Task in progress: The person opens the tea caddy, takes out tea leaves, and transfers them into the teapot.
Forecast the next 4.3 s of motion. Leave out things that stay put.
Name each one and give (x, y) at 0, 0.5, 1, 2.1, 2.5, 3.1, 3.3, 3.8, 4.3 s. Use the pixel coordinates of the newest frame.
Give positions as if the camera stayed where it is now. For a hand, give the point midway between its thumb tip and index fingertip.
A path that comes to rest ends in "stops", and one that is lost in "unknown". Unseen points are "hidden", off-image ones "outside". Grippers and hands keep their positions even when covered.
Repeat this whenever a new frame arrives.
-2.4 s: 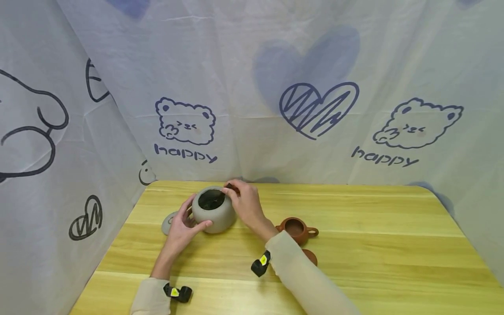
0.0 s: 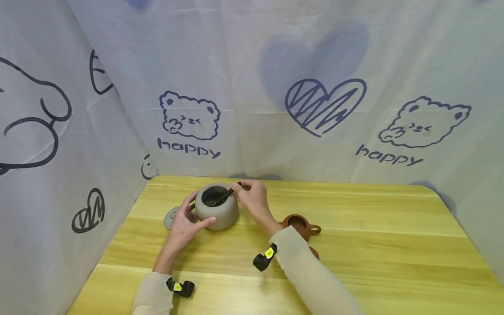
dark wooden tea scoop: (228, 194) (229, 191) (231, 189) (247, 187) (257, 187) (273, 193) (279, 194) (296, 200) (308, 207)
right hand: (232, 185) (236, 181) (240, 179) (261, 175) (270, 175) (286, 180) (292, 182) (309, 188) (320, 196)

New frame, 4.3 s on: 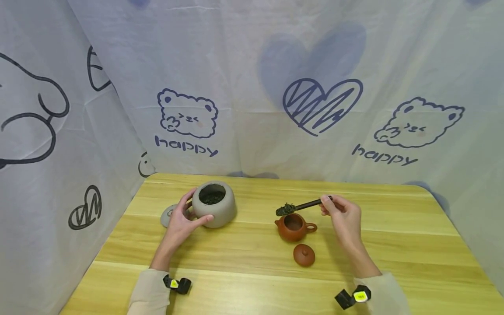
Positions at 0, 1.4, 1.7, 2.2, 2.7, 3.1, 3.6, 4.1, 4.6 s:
dark wooden tea scoop: (304, 206) (311, 216) (310, 217) (308, 217) (303, 218) (302, 217) (305, 215) (304, 207) (289, 198)
right hand: (317, 195) (320, 206) (317, 206) (312, 207) (303, 213) (302, 212) (307, 208) (311, 200) (299, 192)

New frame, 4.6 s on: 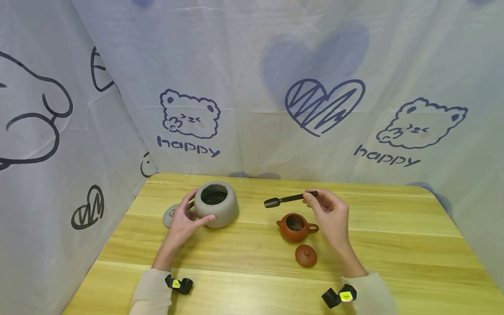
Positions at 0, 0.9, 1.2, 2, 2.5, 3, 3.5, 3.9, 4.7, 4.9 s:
dark wooden tea scoop: (291, 199) (245, 186) (235, 185) (225, 192) (223, 193) (222, 192) (224, 193) (228, 192) (230, 189) (231, 188)
right hand: (301, 192) (257, 179) (244, 177) (226, 185) (226, 185) (224, 188) (227, 186) (232, 183) (239, 178) (241, 177)

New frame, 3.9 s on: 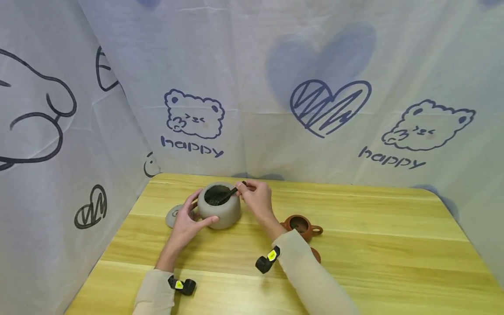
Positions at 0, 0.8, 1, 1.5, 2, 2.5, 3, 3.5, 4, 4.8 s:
dark wooden tea scoop: (232, 192) (234, 190) (234, 189) (236, 189) (246, 188) (261, 189) (275, 193) (293, 195) (309, 203) (321, 217)
right hand: (236, 184) (243, 179) (244, 178) (248, 177) (258, 177) (273, 178) (287, 182) (306, 185) (322, 193) (333, 207)

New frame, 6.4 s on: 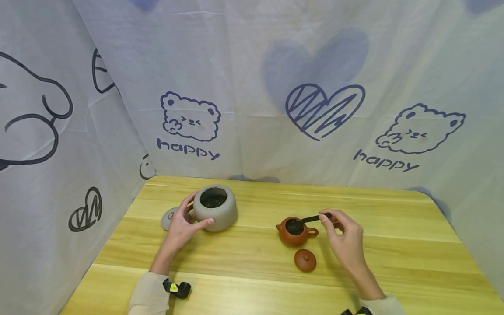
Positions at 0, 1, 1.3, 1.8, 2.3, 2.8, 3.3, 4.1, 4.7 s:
dark wooden tea scoop: (310, 220) (318, 217) (326, 214) (344, 216) (344, 224) (342, 228) (340, 232) stops
right hand: (315, 211) (329, 208) (339, 207) (353, 215) (351, 223) (346, 233) (341, 242) (340, 242) (340, 237)

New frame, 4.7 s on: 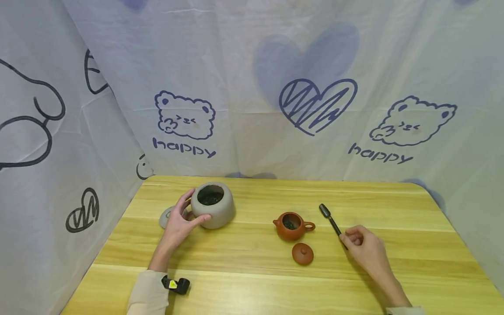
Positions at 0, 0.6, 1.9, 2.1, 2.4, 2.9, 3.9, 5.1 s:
left hand: (203, 199) (204, 196) (226, 199) (233, 202) (243, 207) (257, 213) (274, 218) (276, 217)
right hand: (336, 231) (333, 224) (318, 228) (315, 230) (310, 233) (304, 237) (297, 246) (296, 245)

